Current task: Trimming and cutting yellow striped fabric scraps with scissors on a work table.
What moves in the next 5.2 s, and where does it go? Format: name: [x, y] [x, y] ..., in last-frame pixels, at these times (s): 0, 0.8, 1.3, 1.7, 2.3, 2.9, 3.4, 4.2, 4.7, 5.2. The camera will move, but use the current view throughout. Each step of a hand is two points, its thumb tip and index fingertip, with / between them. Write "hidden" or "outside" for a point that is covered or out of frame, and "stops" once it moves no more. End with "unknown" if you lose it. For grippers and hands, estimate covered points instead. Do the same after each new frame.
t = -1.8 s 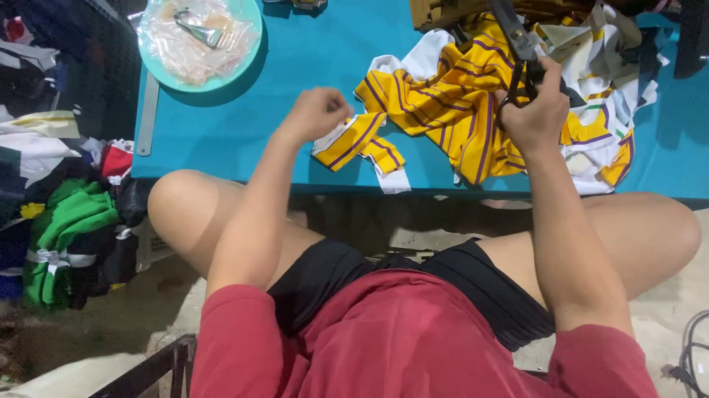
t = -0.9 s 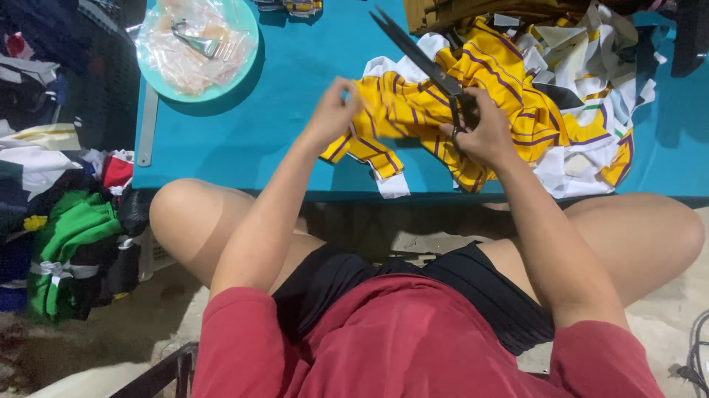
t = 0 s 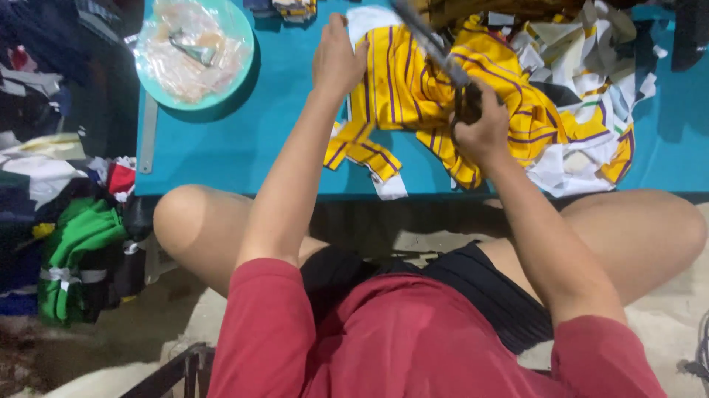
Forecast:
large black tailor scissors: [454, 73] [449, 86] [478, 98] [425, 150] [424, 174] [409, 184] [398, 173] [397, 162] stops
left hand: [363, 42]/[344, 22] [365, 103]/[346, 63] [366, 123]/[385, 105] [367, 122]/[380, 106] [374, 105]/[383, 92] [376, 107]/[376, 78] [374, 119]/[369, 65] [378, 116]/[368, 59] stops
right hand: [455, 114]/[467, 79] [449, 128]/[462, 92] [470, 124]/[472, 106] [448, 191]/[429, 161] [449, 203]/[420, 179] [434, 227]/[406, 198] [415, 216]/[395, 179] [413, 215]/[396, 175] [408, 212]/[394, 175] [405, 215]/[394, 175]

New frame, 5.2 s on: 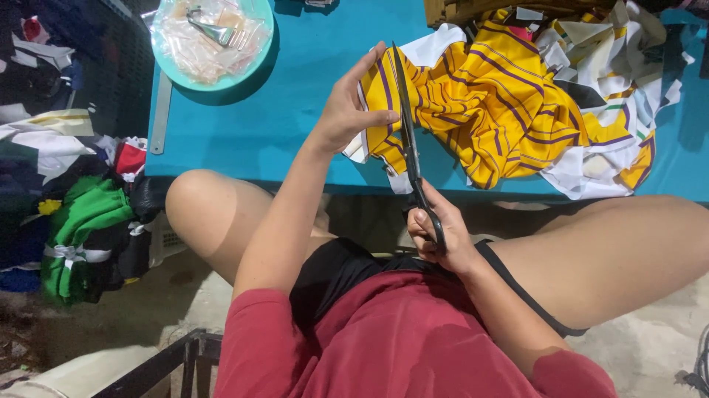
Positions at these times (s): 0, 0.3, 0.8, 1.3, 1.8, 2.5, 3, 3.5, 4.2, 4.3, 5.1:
left hand: [398, 115]/[388, 52] [398, 117]/[389, 52] [387, 84]/[385, 56] [386, 107]/[390, 55] [383, 90]/[383, 54] [387, 103]/[384, 54] [389, 107]/[384, 50] [395, 114]/[387, 48] stops

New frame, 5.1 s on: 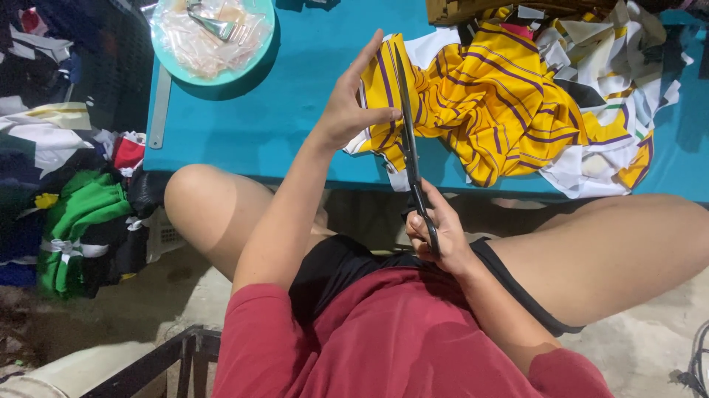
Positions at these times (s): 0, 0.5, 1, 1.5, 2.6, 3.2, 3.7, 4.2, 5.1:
large black tailor scissors: [412, 160] [414, 170] [549, 155] [482, 84] [587, 65] [508, 83] [487, 90] [484, 89] [503, 83]
yellow striped strip with white ends: [382, 133] [377, 131] [381, 134] [391, 132] [400, 149] stops
left hand: [399, 112]/[387, 39] [360, 57]/[372, 44] [376, 95]/[382, 81] [383, 123]/[403, 79] [398, 115]/[405, 100] [393, 87]/[382, 82] [388, 108]/[394, 93] [409, 136]/[398, 105] [377, 129]/[382, 102]
right hand: [413, 217]/[409, 177] [422, 230]/[423, 185] [488, 206]/[542, 160] [493, 131]/[507, 90] [563, 118]/[585, 65] [504, 140]/[516, 98] [488, 147]/[505, 103] [489, 143]/[504, 99] [491, 139]/[516, 95]

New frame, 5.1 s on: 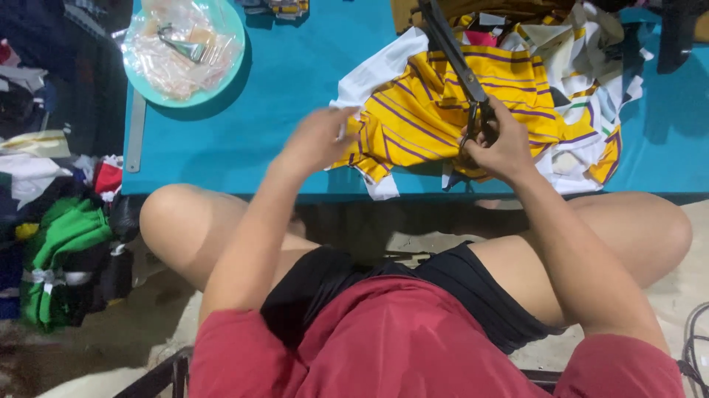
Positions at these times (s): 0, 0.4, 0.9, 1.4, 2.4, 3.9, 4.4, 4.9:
large black tailor scissors: [471, 86] [463, 83] [455, 93] [452, 99] [469, 81] [415, 201] [401, 178] [398, 172]
large yellow striped fabric: [456, 105] [447, 105] [448, 107] [459, 108] [452, 105] [471, 108] stops
yellow striped strip with white ends: [366, 160] [366, 160] [366, 160] [366, 160] [354, 151] [337, 143] stops
left hand: [353, 137]/[356, 111] outside/[9, 147] [362, 125]/[336, 125] [366, 118]/[362, 118] [357, 108]/[368, 99] [366, 109]/[365, 67] [378, 128]/[369, 68] [378, 128]/[371, 66]
right hand: [465, 140]/[484, 96] [461, 134]/[472, 91] [461, 145]/[469, 105] [459, 151]/[470, 108] [481, 130]/[496, 80] [431, 252]/[415, 216] [406, 227]/[401, 195] [400, 220]/[395, 188]

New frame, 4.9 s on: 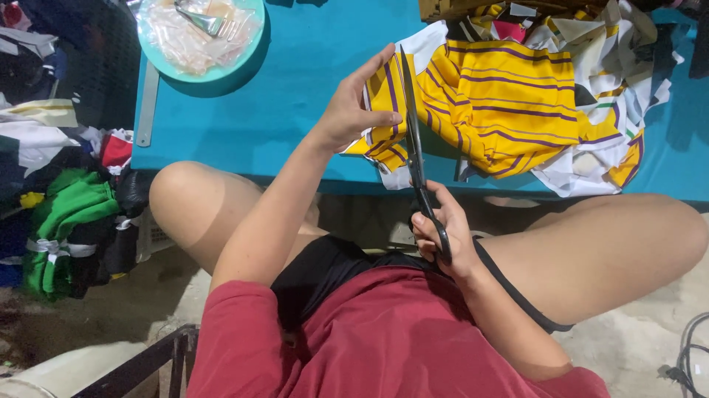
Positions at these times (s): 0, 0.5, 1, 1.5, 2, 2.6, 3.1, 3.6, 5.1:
left hand: [399, 119]/[397, 54] [401, 112]/[401, 58] [393, 112]/[392, 54] [397, 118]/[395, 54] [392, 91]/[388, 50] [397, 124]/[394, 60] [397, 126]/[396, 59] [389, 95]/[390, 58] [404, 124]/[395, 47]
right hand: [417, 215]/[412, 182] [409, 218]/[412, 184] [413, 221]/[412, 187] [409, 212]/[411, 181] [406, 217]/[410, 184] [409, 220]/[411, 187] [407, 220]/[412, 186] [406, 220]/[410, 189] [400, 204]/[409, 169]

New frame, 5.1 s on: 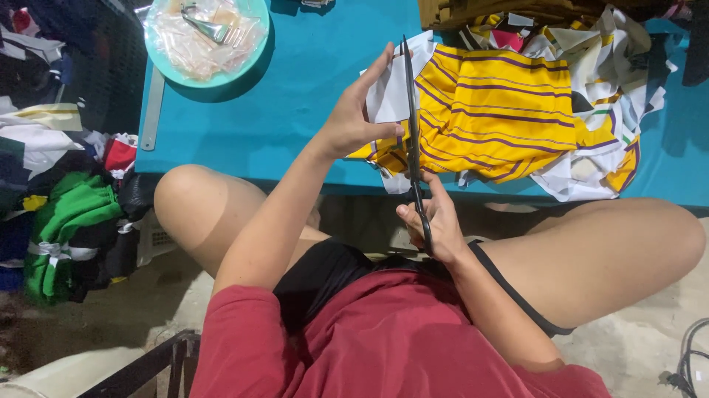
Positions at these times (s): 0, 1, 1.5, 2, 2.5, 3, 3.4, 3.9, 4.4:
large black tailor scissors: [414, 157] [418, 147] [455, 80] [466, 83] stops
yellow striped strip with white ends: [385, 146] [391, 152] [385, 133] [390, 140] [370, 128] [359, 147] [366, 144] [371, 144] [375, 147]
left hand: [405, 128]/[397, 53] [401, 141]/[406, 75] [384, 95]/[390, 65] [414, 105]/[432, 89] [338, 2]/outside [304, 59]/[313, 46] [304, 61]/[310, 46] [310, 66]/[314, 50] [308, 68]/[310, 49]
right hand: [401, 207]/[410, 173] [407, 196]/[416, 163] [464, 127]/[471, 89] [422, 146]/[435, 81] [402, 214]/[401, 211] [413, 226]/[415, 221] [427, 218]/[432, 209] [433, 215]/[438, 204] [435, 210]/[425, 173]

